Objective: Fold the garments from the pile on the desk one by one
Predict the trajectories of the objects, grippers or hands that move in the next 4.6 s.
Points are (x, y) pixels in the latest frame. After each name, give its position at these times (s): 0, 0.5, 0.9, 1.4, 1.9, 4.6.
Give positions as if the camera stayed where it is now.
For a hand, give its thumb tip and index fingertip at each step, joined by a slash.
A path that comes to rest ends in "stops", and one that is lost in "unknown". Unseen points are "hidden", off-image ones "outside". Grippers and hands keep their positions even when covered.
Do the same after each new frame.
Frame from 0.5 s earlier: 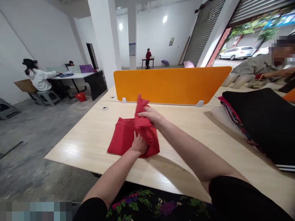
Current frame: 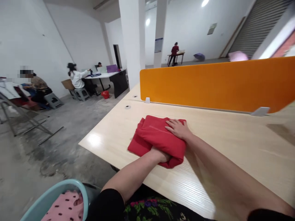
red garment with white stitching: (159, 140) (169, 155) (171, 154) (157, 147) (160, 147) hidden
right hand: (166, 126)/(165, 122) (190, 155)/(189, 150) (193, 146)/(190, 144) (181, 138)/(177, 137) (164, 148)/(161, 140) outside

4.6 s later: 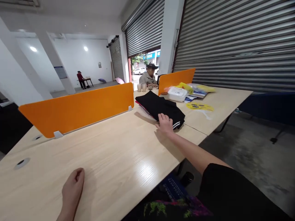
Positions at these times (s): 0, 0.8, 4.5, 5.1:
black jacket with white striped trim: (160, 108) (139, 130) (86, 184) (83, 191)
right hand: (157, 124)/(157, 117) (126, 130)/(126, 131) (129, 141)/(125, 141) (109, 154)/(106, 158)

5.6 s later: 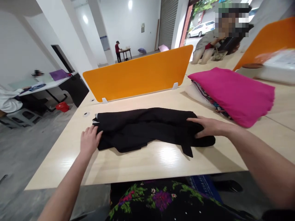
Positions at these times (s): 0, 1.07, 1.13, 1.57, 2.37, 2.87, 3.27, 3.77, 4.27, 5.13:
black jacket with white striped trim: (150, 128) (135, 141) (137, 140) (136, 135) (137, 139) (142, 140) (148, 143) (146, 141) (141, 151) (143, 142)
left hand: (101, 133)/(98, 127) (126, 156)/(134, 155) (126, 156)/(133, 156) (132, 163)/(139, 158) (102, 142)/(95, 137) (104, 140)/(106, 140) (178, 211)/(181, 215) (125, 146)/(121, 137) (109, 181)/(109, 173) (112, 132)/(111, 124)
right hand: (194, 134)/(185, 121) (141, 104)/(139, 106) (148, 102)/(146, 105) (153, 145)/(149, 149) (153, 130)/(152, 117) (167, 122)/(161, 120) (165, 129)/(157, 124) (135, 179)/(128, 179) (130, 137)/(126, 124) (153, 165)/(143, 167)

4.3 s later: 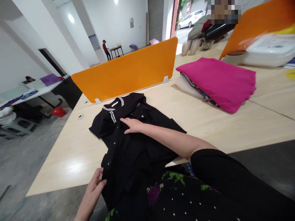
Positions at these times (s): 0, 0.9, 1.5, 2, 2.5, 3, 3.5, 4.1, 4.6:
black jacket with white striped trim: (136, 146) (137, 137) (137, 140) (132, 142) (134, 137) (135, 138) (136, 139) (133, 136) (132, 132)
left hand: (106, 177)/(107, 170) (107, 131)/(106, 123) (58, 133)/(54, 125) (105, 132)/(102, 126) (104, 119)/(103, 116) (116, 118)/(113, 113) (115, 125)/(113, 119) (115, 125)/(113, 119) (116, 120)/(114, 115)
right hand: (125, 134)/(120, 122) (148, 158)/(138, 161) (135, 139)/(132, 137) (134, 97)/(131, 96) (151, 109)/(148, 105) (147, 116)/(148, 111) (146, 115)/(149, 115) (142, 93)/(141, 92) (142, 126)/(138, 120)

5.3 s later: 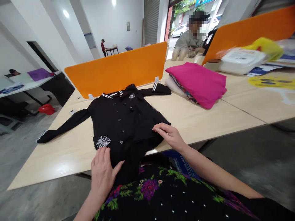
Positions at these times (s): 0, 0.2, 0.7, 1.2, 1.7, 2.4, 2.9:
black jacket with white striped trim: (127, 124) (126, 127) (124, 131) (131, 143) (132, 131) (127, 131) (127, 137)
left hand: (122, 162)/(111, 150) (112, 160)/(104, 155) (77, 146)/(75, 148) (61, 130)/(60, 130) (119, 164)/(115, 162) (111, 181)/(114, 177) (97, 190)/(99, 182)
right hand: (156, 131)/(153, 133) (148, 140)/(145, 137) (167, 124)/(164, 122) (240, 139)/(234, 143) (156, 144)/(158, 143) (143, 163)/(140, 164) (131, 176)/(126, 171)

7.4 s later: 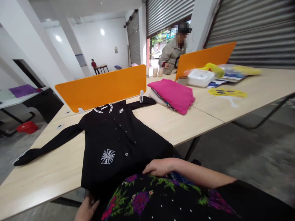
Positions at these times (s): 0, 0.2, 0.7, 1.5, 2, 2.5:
black jacket with white striped trim: (121, 142) (118, 142) (115, 141) (116, 144) (116, 144) (119, 145)
right hand: (148, 175)/(141, 176) (140, 154)/(140, 151) (129, 150)/(135, 154) (113, 117)/(112, 117) (105, 115)/(106, 115) (104, 115)/(104, 113)

